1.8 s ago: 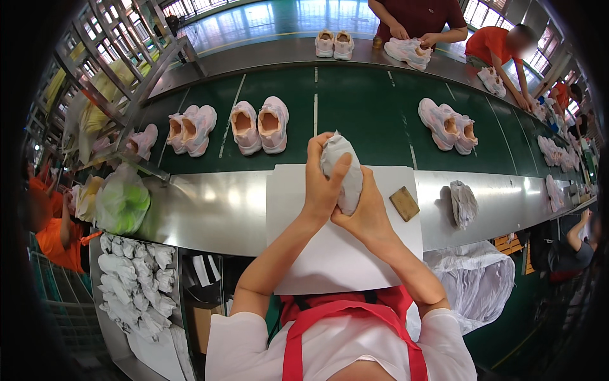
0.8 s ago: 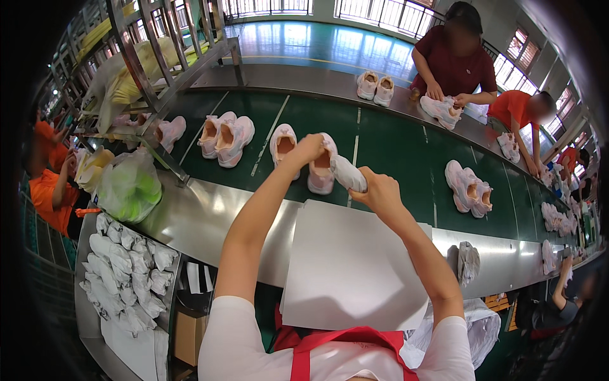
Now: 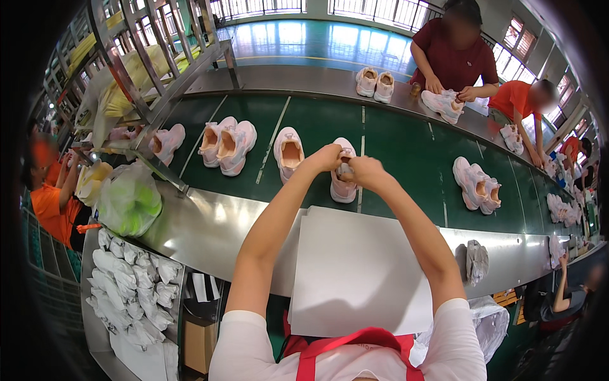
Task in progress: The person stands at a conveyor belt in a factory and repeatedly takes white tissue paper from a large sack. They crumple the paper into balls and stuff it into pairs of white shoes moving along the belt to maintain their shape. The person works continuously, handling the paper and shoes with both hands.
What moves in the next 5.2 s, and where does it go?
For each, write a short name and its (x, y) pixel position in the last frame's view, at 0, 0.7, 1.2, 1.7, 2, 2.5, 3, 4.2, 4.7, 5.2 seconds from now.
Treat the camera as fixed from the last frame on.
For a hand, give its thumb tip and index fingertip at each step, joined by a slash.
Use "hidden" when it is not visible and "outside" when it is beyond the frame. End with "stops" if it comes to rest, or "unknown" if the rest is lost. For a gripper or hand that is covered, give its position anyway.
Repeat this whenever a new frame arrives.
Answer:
crumpled white paper wad: (344, 165) hidden hidden hidden hidden hidden hidden (381, 167) (381, 167) hidden
crumpled white paper wad: (476, 262) (476, 262) (461, 235) (378, 206) (348, 198) (331, 162) (331, 160) (353, 159) (353, 159) hidden
white and pink sneaker: (344, 172) (350, 170) (369, 165) stops
white and pink sneaker: (289, 153) (289, 153) (289, 153) (289, 153) (289, 153) (320, 167) (328, 167) (359, 165) stops
flat brown block: (434, 260) (434, 260) (434, 260) (434, 260) (434, 260) hidden hidden (433, 250) (416, 267) (434, 260)
white paper sheet: (362, 271) (362, 271) (362, 271) (362, 271) (362, 271) (362, 271) (362, 271) (362, 271) (356, 280) (335, 291)
left hand: (341, 163)/(338, 156) (345, 160)/(347, 148) (419, 205)/(413, 171) (389, 188)/(380, 181) (345, 165)/(348, 177) (323, 147)/(320, 147) (329, 148)/(326, 147) (389, 203)/(391, 195) (401, 267)/(413, 260) (399, 269)/(392, 271)
right hand: (346, 176)/(353, 168) (452, 221)/(468, 206) (470, 256)/(469, 239) (373, 236)/(389, 208) (351, 220)/(363, 193) (336, 176)/(346, 162) (332, 169)/(336, 157) (423, 246)/(436, 228) (418, 270)/(424, 263) (446, 262)/(452, 255)

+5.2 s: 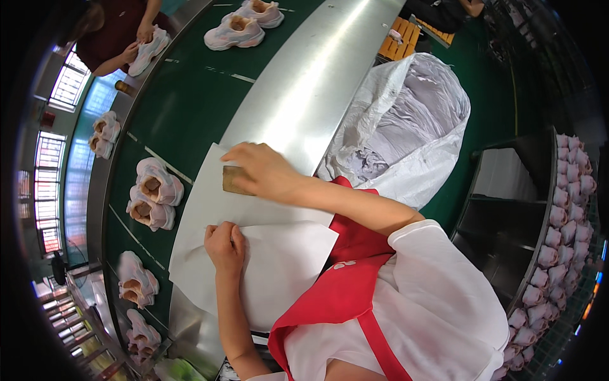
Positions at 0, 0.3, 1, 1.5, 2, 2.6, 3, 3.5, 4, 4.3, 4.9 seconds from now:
white paper sheet: (262, 267) (259, 270) (251, 284) (250, 284) (249, 285) (249, 285) (251, 283) (253, 284) (261, 281) (244, 281) (220, 281)
thin pale lilac tissue paper: hidden hidden hidden hidden hidden hidden (390, 148) (383, 158) (384, 125) (160, 222) (160, 316)
left hand: (235, 226)/(235, 234) (230, 229)/(232, 236) (224, 239)/(228, 243) (225, 239)/(228, 244) (224, 239)/(227, 243) (224, 240)/(227, 245) (224, 239)/(228, 243) (225, 238)/(229, 244) (239, 246)/(238, 251) (247, 292)/(224, 291) (162, 312)/(142, 300)
right hand: (245, 167)/(240, 154) (379, 133)/(380, 129) (394, 134)/(398, 126) (390, 141)/(392, 138) (395, 128)/(398, 124) (390, 139)/(398, 130) (400, 147)/(407, 138) (386, 174)/(385, 167) (387, 105)/(390, 92) (243, 262)/(236, 250) (222, 324)/(150, 281)

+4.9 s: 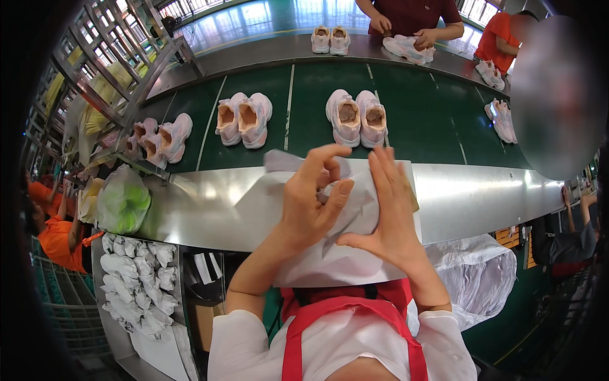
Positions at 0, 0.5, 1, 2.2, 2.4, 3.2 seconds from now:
white and pink sneaker: (255, 120) (255, 120) (255, 120) (255, 120) (255, 120) (272, 124)
white paper sheet: (333, 217) (365, 211) (340, 224) (315, 165) (307, 163) (291, 136)
thin pale lilac tissue paper: (319, 176) (374, 177) (369, 196) hidden hidden hidden
left hand: (350, 181)/(335, 151) (375, 234)/(360, 179) (313, 163)/(354, 175) (296, 149)/(309, 142) (290, 135)/(307, 131) (269, 111)/(269, 110)
right hand: (338, 243)/(369, 161) (355, 196)/(365, 170) (343, 259)/(339, 259) (312, 200)/(328, 157) (301, 197)/(316, 161) (303, 151)/(314, 137)

